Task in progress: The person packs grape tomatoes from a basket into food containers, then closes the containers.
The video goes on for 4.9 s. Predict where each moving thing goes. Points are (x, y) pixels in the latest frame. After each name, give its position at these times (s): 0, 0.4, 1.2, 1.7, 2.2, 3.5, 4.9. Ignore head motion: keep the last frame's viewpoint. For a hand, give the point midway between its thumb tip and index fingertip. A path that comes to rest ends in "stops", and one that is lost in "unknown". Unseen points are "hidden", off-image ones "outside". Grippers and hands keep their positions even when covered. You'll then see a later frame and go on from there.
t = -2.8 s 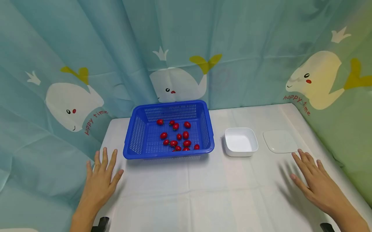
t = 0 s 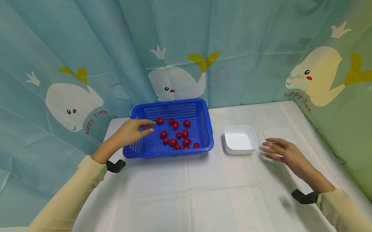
red grape tomato: (163, 135) (163, 135) (163, 135) (165, 134) (165, 134) (178, 123) (223, 131)
left hand: (153, 128) (159, 128) (164, 132) (165, 134) (164, 135) (179, 125) (224, 132)
right hand: (268, 143) (264, 143) (261, 141) (260, 141) (257, 141) stops

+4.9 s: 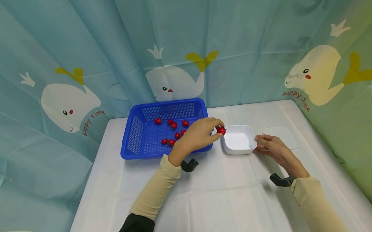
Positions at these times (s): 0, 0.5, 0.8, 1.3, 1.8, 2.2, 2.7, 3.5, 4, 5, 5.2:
red grape tomato: (221, 131) (241, 133) (248, 138) (248, 143) (248, 145) (246, 146) stops
left hand: (223, 132) (243, 134) (249, 137) (250, 142) (250, 147) (248, 148) (246, 147) (249, 134) (231, 129) (194, 132) (190, 134)

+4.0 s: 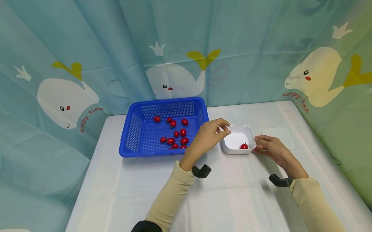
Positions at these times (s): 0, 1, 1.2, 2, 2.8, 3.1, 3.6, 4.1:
red grape tomato: (184, 140) (184, 140) (184, 140) (185, 140) (192, 126) (200, 124) (215, 128) (237, 137)
left hand: (231, 129) (193, 131) (190, 133) (184, 141) (193, 127) (201, 125) (215, 129) (237, 138)

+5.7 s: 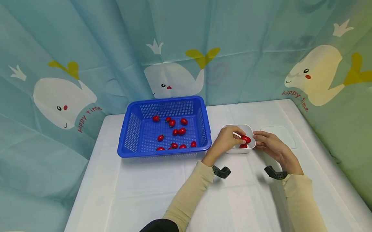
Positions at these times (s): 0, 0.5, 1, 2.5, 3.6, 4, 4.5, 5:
red grape tomato: (246, 139) (245, 143) (245, 144) (236, 143) stops
left hand: (246, 139) (245, 143) (246, 144) (242, 142) (222, 133) (214, 133) (204, 136) (200, 142)

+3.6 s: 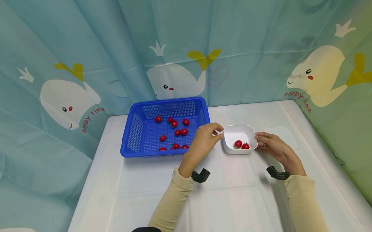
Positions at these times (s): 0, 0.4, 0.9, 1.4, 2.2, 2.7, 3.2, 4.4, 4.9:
red grape tomato: (195, 145) (195, 145) (195, 145) (195, 144) (196, 144) (196, 144) (196, 141) (206, 131) (217, 131)
left hand: (224, 133) (216, 133) (205, 136) (202, 143) (197, 147) (197, 147) (197, 145) (209, 132) (221, 133)

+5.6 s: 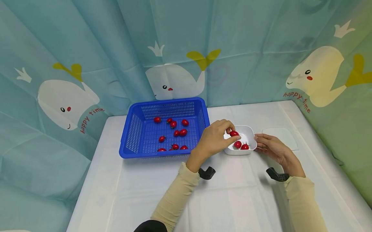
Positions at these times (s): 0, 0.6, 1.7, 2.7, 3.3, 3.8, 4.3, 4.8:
red grape tomato: (234, 134) (244, 140) (243, 143) (242, 142) hidden hidden (231, 134) (231, 134)
left hand: (237, 135) (247, 141) (246, 143) (246, 144) (250, 145) (249, 143) (232, 138) (211, 135)

